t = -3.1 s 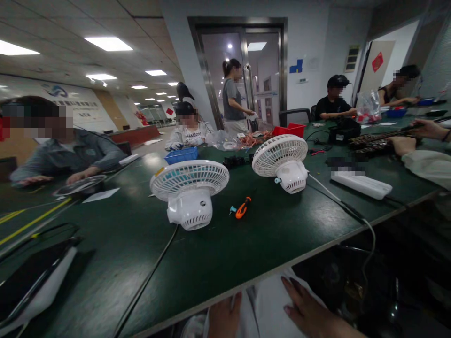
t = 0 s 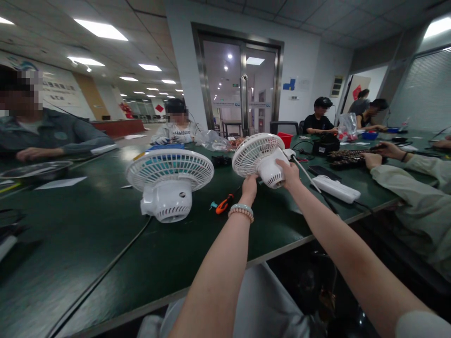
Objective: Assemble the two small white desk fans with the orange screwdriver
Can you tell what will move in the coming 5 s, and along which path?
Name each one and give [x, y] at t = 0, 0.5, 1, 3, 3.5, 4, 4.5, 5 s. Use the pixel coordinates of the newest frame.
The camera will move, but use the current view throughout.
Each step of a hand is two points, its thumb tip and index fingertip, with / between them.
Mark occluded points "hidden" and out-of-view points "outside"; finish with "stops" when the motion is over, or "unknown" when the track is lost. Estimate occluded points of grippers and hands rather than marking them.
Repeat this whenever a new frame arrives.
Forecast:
white desk fan with white cord: [262, 159] [261, 161] [258, 160] [270, 163] [272, 169] stops
left hand: [256, 175]/[260, 176] [259, 181]/[264, 177] [258, 178]/[263, 176] [266, 192]/[265, 185] [184, 188]/[190, 171] [174, 194]/[159, 168] [174, 191]/[136, 174] [179, 191]/[130, 180]
right hand: [278, 160]/[284, 159] [276, 163]/[284, 159] [274, 162]/[281, 157] [289, 168]/[288, 175] [283, 174]/[285, 178] [244, 173]/[244, 171] [206, 216]/[207, 207] [213, 216]/[208, 213]

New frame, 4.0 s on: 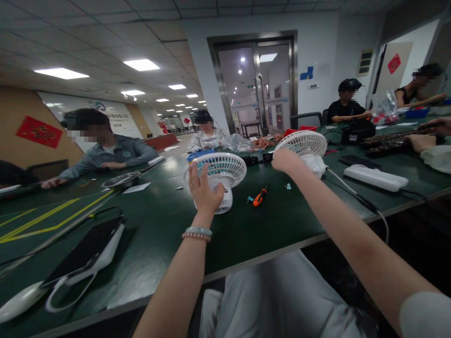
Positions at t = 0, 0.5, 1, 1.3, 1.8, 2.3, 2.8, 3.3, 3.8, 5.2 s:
small teal plastic knob: [250, 200] [250, 199] [249, 199] [249, 199] [249, 195] [243, 187] [231, 190] [232, 193] [231, 193] [228, 193]
left hand: [219, 186]/[207, 165] [218, 183]/[190, 172] [221, 184]/[186, 176] [223, 183]/[185, 177] [224, 184]/[186, 176] [224, 184]/[187, 177] [226, 188]/[186, 185] [227, 191]/[187, 190] [226, 191]/[188, 188] [231, 197]/[234, 186]
right hand: [273, 164]/[274, 162] [244, 203]/[244, 197] [250, 203]/[244, 202] [250, 202]/[245, 201] [249, 198]/[246, 199] [244, 190]/[237, 186] [233, 193]/[228, 189] [232, 196]/[229, 191] [233, 196]/[229, 191] [234, 193]/[231, 192]

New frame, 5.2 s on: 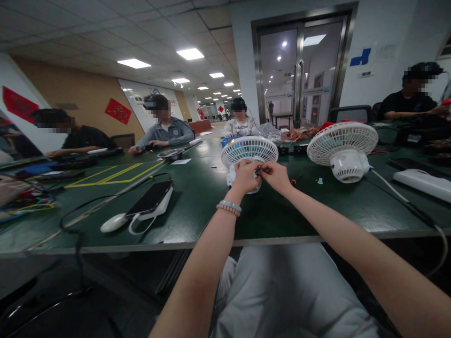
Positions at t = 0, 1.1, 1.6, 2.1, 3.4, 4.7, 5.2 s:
right hand: [263, 173]/[261, 171] [270, 188]/[267, 186] [275, 188]/[270, 190] [271, 175]/[265, 174] [265, 172]/[258, 167] [264, 170]/[259, 166] [269, 171]/[263, 165]

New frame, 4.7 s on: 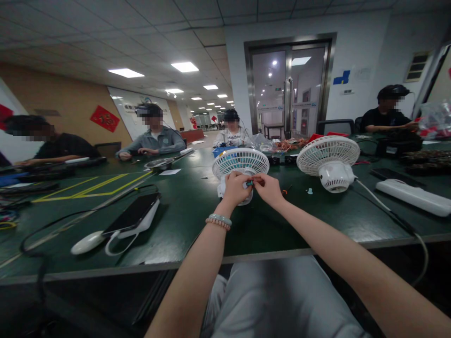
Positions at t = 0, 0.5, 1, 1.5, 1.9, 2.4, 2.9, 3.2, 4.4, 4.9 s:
orange and black screwdriver: [285, 192] [284, 192] [283, 191] [282, 191] [282, 191] [288, 163] [287, 171] stops
right hand: [256, 182]/[252, 178] [261, 183]/[255, 177] [280, 205]/[274, 204] [282, 204]/[277, 203] [284, 203]/[279, 204] [287, 167]/[285, 161] [294, 163]/[293, 167] [293, 166]/[293, 169] [290, 167]/[288, 173] [291, 169]/[289, 170]

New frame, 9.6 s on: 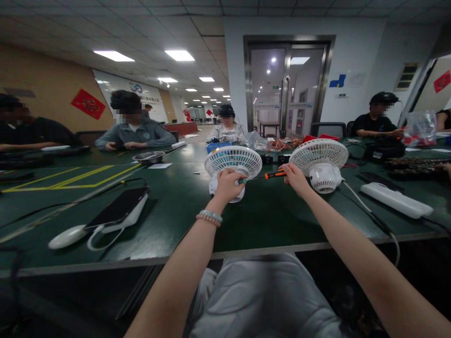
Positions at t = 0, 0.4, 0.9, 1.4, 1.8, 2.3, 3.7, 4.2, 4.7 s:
orange and black screwdriver: [277, 174] [277, 174] [277, 172] [277, 173] [277, 174] [278, 174] [282, 195] [286, 199] [285, 197]
left hand: [244, 183]/[247, 177] [244, 184]/[248, 181] [244, 184]/[248, 179] [244, 184]/[247, 180] [244, 184]/[248, 180] [245, 183]/[248, 180] [245, 183]/[248, 180] [244, 184]/[248, 175] [237, 181]/[233, 168]
right hand: [283, 166]/[281, 169] [285, 168]/[281, 169] [286, 167]/[280, 169] [284, 167]/[280, 168] [285, 167]/[281, 167] [287, 167]/[282, 168] [274, 197]/[279, 200] [278, 198]/[278, 193] [278, 172]/[279, 176]

